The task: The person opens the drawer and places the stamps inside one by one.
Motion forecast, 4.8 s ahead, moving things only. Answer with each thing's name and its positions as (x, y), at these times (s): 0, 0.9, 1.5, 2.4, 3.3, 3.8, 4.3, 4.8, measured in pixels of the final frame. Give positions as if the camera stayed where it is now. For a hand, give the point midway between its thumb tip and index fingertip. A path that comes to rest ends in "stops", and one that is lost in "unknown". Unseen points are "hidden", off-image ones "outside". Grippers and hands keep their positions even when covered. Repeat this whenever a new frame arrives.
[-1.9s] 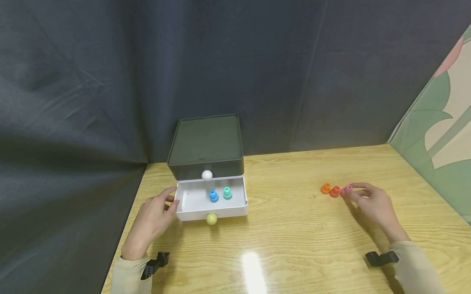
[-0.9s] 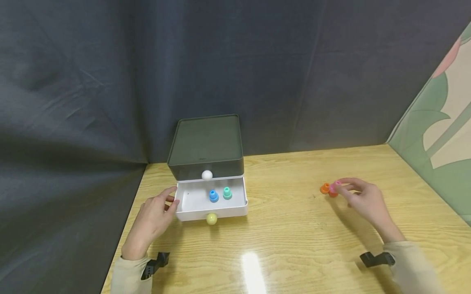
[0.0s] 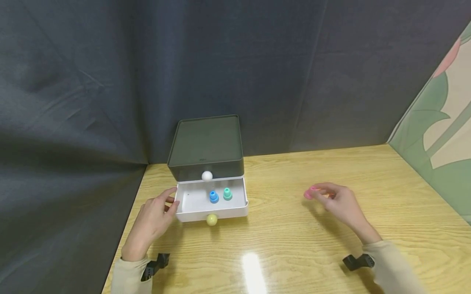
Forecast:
pink stamp: (310, 194) (285, 195) (272, 194) (249, 189) (228, 200) stops
right hand: (317, 191) (290, 193) (279, 192) (255, 189) (233, 201) stops

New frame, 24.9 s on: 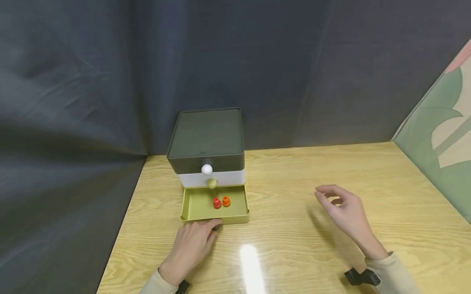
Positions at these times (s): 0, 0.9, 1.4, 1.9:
yellow-green drawer with dark knob: (215, 206) (214, 200) (214, 196) (214, 192)
left hand: (225, 227) (221, 212) (221, 207) (223, 198)
right hand: (321, 192) (336, 190) (336, 191) (334, 193)

